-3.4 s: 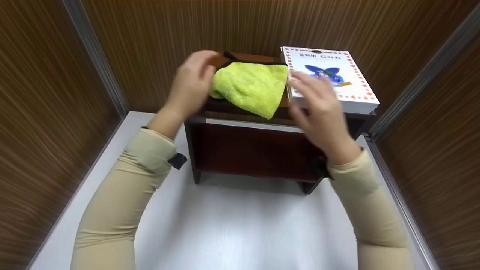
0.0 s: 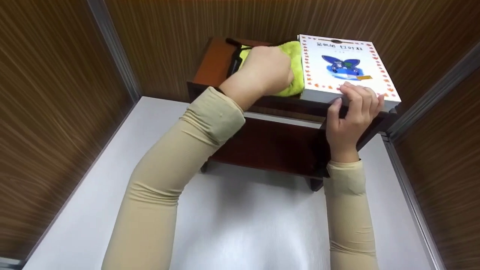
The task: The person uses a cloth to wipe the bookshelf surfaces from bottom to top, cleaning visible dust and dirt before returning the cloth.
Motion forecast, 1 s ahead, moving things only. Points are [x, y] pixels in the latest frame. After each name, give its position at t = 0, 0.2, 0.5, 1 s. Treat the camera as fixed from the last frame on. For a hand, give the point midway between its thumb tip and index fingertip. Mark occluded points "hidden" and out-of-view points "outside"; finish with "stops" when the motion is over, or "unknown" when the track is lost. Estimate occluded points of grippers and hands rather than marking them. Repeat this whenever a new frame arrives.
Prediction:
yellow-green cloth with black trim: [275, 66] [272, 67] [269, 70] [271, 52]
left hand: [285, 72] [285, 90] [297, 105] [299, 68]

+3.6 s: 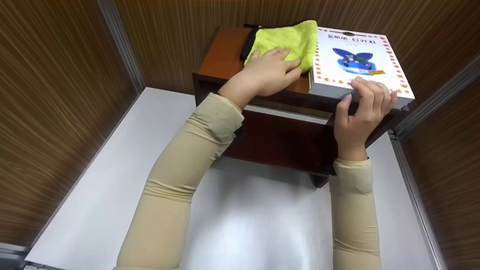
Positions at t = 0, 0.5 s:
yellow-green cloth with black trim: [283, 45] [283, 35]
left hand: [307, 63] [308, 47]

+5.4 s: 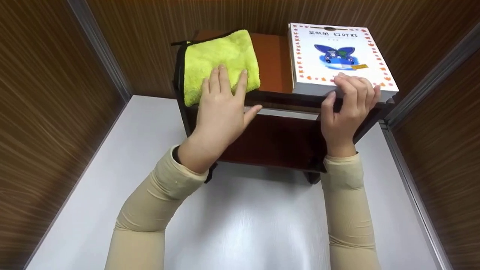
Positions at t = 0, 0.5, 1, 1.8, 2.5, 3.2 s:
yellow-green cloth with black trim: [218, 63] [210, 47] [207, 31] [202, 35] [195, 53] [252, 58]
left hand: [257, 87] [247, 67] [238, 40] [229, 46] [225, 77] [286, 93]

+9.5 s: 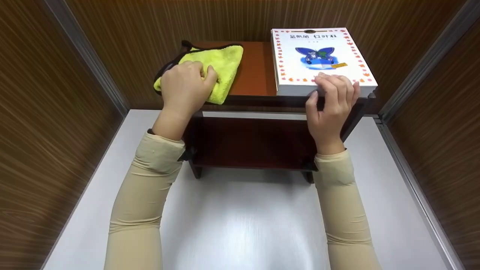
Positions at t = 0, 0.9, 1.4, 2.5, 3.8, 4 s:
yellow-green cloth with black trim: [206, 67] [205, 68] [247, 72] [196, 74] [249, 47] [248, 44]
left hand: [207, 76] [207, 77] [257, 78] [207, 80] [265, 51] [264, 48]

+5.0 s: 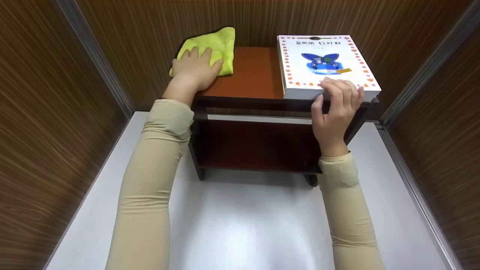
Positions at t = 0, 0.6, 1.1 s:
yellow-green cloth with black trim: [207, 49] [209, 64] [252, 74]
left hand: [221, 52] [225, 70] [267, 80]

